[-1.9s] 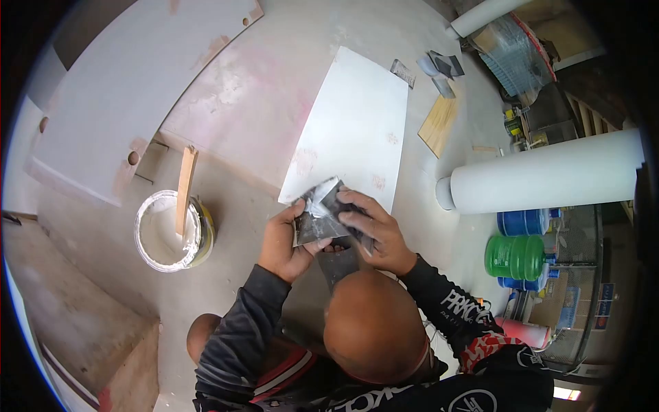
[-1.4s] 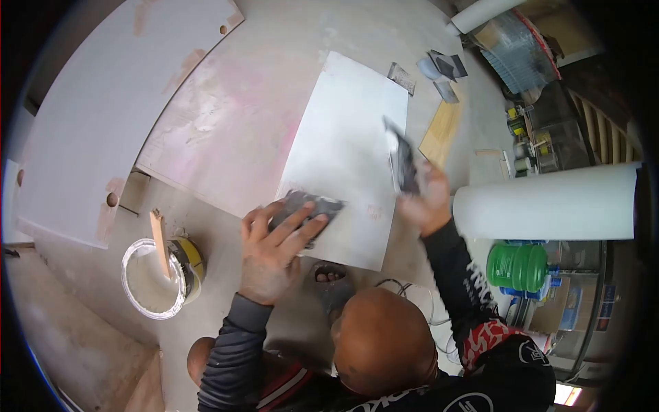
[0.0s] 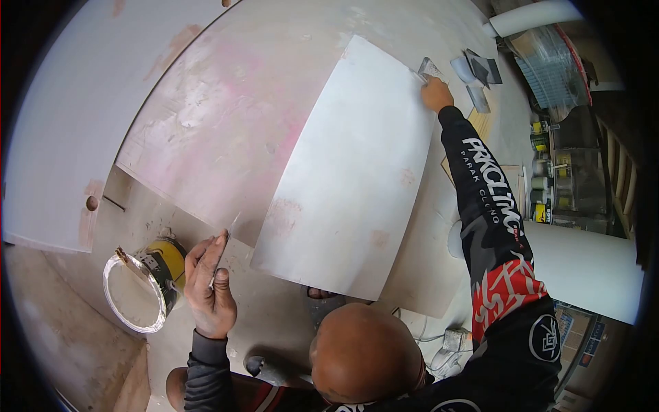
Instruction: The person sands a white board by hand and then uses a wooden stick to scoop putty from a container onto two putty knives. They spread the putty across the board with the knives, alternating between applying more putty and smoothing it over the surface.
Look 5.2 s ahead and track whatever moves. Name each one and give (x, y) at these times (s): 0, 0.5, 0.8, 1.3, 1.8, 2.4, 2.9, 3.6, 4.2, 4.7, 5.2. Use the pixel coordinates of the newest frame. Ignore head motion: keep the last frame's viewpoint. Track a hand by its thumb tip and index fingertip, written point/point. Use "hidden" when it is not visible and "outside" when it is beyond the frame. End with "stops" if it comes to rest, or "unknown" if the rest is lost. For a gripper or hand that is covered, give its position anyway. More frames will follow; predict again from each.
wide metal putty knife: (224, 249) (221, 251) (212, 265) (220, 278) (236, 298) (297, 295) (292, 261) (243, 250) (229, 262) (227, 281) (251, 304)
metal putty knife with pale grip: (421, 76) (423, 78) (416, 80) (390, 166) (332, 308) (353, 312) (448, 127) (429, 93) (427, 83) (422, 106) (401, 191)
left hand: (227, 267)/(222, 237) (223, 267)/(218, 237) (217, 274)/(214, 245) (197, 289)/(208, 268) (209, 293)/(221, 284) (263, 288)/(295, 275) (277, 290)/(294, 263) (247, 264)/(243, 232) (236, 267)/(231, 238) (235, 286)/(231, 255) (244, 325)/(244, 293)
right hand: (425, 86)/(422, 75) (428, 85)/(424, 76) (424, 91)/(415, 79) (406, 181)/(389, 161) (347, 322)/(338, 304) (365, 323)/(346, 308) (463, 143)/(462, 125) (435, 104)/(431, 91) (431, 92)/(428, 82) (433, 117)/(420, 104) (409, 207)/(401, 187)

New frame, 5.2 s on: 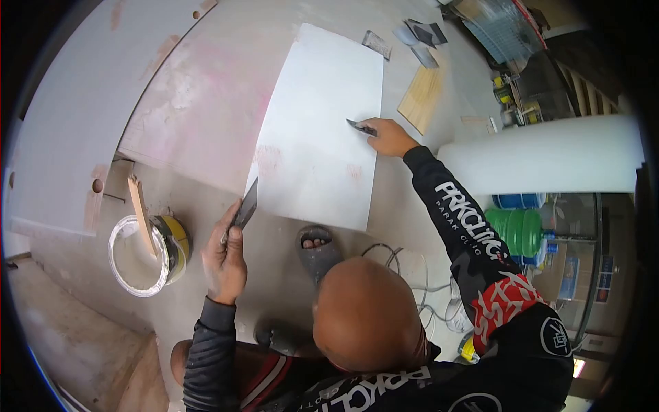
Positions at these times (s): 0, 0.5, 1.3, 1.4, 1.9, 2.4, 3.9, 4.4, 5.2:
wide metal putty knife: (243, 209) (255, 225) (323, 167) (307, 165) (223, 181) (222, 175) (217, 200) (237, 211) (300, 229)
metal putty knife with pale grip: (361, 128) (340, 236) (358, 184) (364, 149) (383, 52) (386, 59) (379, 86) (369, 144) (373, 230)
left hand: (237, 226)/(237, 205) (237, 225)/(249, 224) (296, 206)/(318, 173) (283, 202)/(316, 170) (227, 192)/(222, 175) (227, 180)/(223, 165) (215, 213)/(212, 195) (227, 227)/(230, 205) (279, 219)/(292, 215)
right hand: (371, 138)/(361, 125) (352, 248)/(343, 231) (371, 175)/(353, 169) (380, 158)/(365, 152) (393, 57)/(389, 52) (391, 65)/(386, 57) (387, 94)/(381, 85) (380, 155)/(371, 141) (374, 247)/(361, 224)

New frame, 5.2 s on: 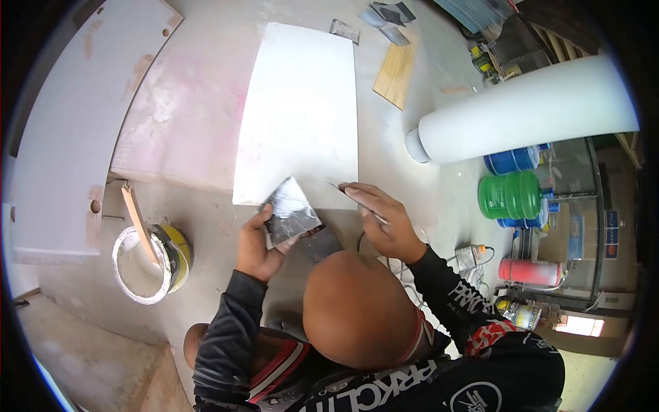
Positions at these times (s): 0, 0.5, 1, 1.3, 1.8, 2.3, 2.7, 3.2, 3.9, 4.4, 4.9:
wide metal putty knife: (288, 213) (224, 183) (217, 205) (239, 194) (280, 210) (287, 143) (245, 221) (228, 219) (168, 251) (183, 309) (156, 349)
metal putty knife with pale grip: (358, 203) (363, 57) (349, 45) (351, 96) (356, 237) (372, 169) (373, 111) (368, 55) (254, 202) (167, 384) (175, 350)
left hand: (267, 206)/(279, 201) (198, 182)/(208, 169) (194, 204)/(200, 196) (214, 193)/(223, 184) (262, 207)/(267, 199) (274, 141)/(280, 132) (228, 214)/(236, 206) (209, 221)/(215, 211) (203, 304)/(167, 278) (160, 316)/(165, 297) (143, 354)/(143, 342)
right hand: (363, 220)/(346, 198) (373, 70)/(359, 54) (355, 52)/(349, 45) (365, 103)/(350, 91) (369, 235)/(355, 217) (378, 183)/(366, 165) (372, 102)/(373, 102) (364, 55)/(368, 54) (267, 182)/(255, 179) (209, 395)/(165, 392) (199, 343)/(172, 356)

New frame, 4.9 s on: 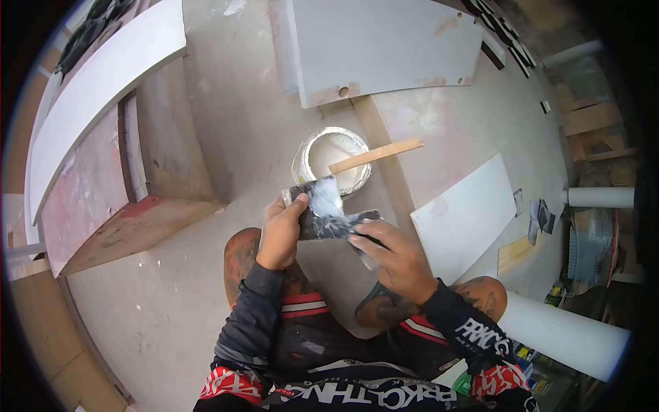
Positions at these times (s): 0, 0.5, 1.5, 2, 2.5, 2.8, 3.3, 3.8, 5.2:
wide metal putty knife: (317, 209) (285, 201) (364, 249) (343, 232) (346, 230) (353, 231) (356, 238) (352, 235) (345, 263)
metal putty knife with pale grip: (360, 233) (358, 196) (394, 236) (363, 256) (427, 224) (436, 214) (387, 234) (380, 230) (367, 267)
left hand: (302, 196)/(310, 192) (269, 190)/(277, 189) (344, 265)/(372, 243) (339, 248)/(351, 225) (342, 234)/(352, 213) (349, 240)/(360, 220) (350, 249)/(363, 225) (341, 254)/(360, 223) (351, 271)/(354, 278)
right hand: (382, 250)/(362, 233) (369, 192)/(365, 186) (406, 237)/(402, 228) (380, 241)/(376, 239) (435, 217)/(436, 215) (444, 205)/(446, 210) (399, 230)/(400, 223) (387, 233)/(385, 231) (370, 286)/(370, 268)

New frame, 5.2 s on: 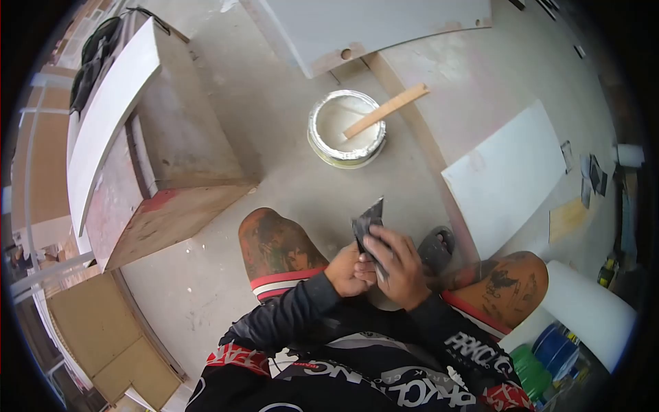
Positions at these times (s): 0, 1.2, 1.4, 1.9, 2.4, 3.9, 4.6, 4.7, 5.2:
wide metal putty knife: (361, 231) (349, 217) (348, 210) (346, 208) (377, 218) (352, 191) (376, 187) (376, 183) (393, 183)
metal putty knife with pale grip: (373, 235) (370, 215) (379, 215) (370, 222) (423, 199) (416, 222) (386, 205) (387, 200) (406, 192)
left hand: (368, 239)/(371, 247) (341, 194)/(346, 196) (340, 189)/(345, 193) (341, 188)/(344, 193) (377, 230)/(375, 220) (348, 185)/(353, 203) (366, 204)/(369, 178) (374, 207)/(378, 172) (401, 188)/(407, 193)
right hand: (380, 256)/(373, 236) (382, 225)/(371, 205) (392, 222)/(380, 202) (386, 230)/(374, 208) (426, 203)/(416, 202) (420, 229)/(427, 213) (401, 217)/(395, 203) (394, 215)/(386, 197) (401, 201)/(398, 183)

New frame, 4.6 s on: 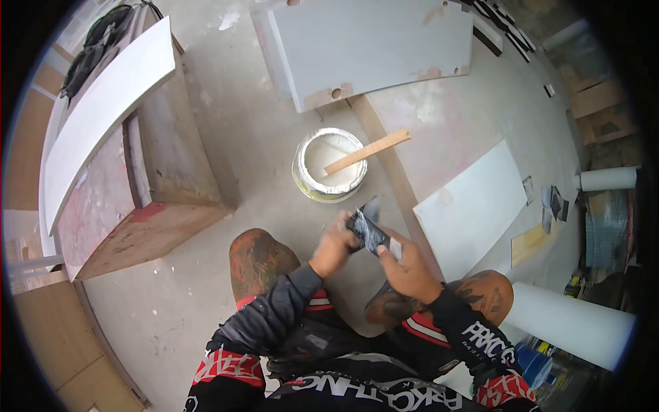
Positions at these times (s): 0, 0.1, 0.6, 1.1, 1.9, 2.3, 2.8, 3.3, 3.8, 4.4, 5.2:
wide metal putty knife: (360, 219) (360, 216) (374, 217) (375, 216) (368, 219) (367, 218) (368, 216) (371, 219) (374, 221) (336, 224) (376, 241)
metal putty knife with pale grip: (373, 235) (373, 231) (385, 225) (385, 232) (383, 224) (377, 220) (380, 217) (381, 220) (387, 222) (393, 226) (384, 271)
left hand: (352, 234)/(354, 211) (359, 237)/(361, 206) (382, 221)/(386, 226) (380, 208)/(388, 208) (379, 222)/(380, 215) (379, 223)/(380, 221) (375, 219)/(376, 217) (381, 225)/(382, 222) (385, 224)/(386, 221) (348, 241)/(341, 213) (373, 257)/(380, 231)
right hand: (387, 245)/(381, 233) (380, 244)/(372, 228) (380, 233)/(378, 217) (385, 233)/(386, 226) (381, 231)/(377, 220) (381, 230)/(375, 215) (378, 229)/(375, 223) (380, 230)/(376, 222) (385, 229)/(382, 225) (402, 219)/(402, 218) (385, 263)/(383, 274)

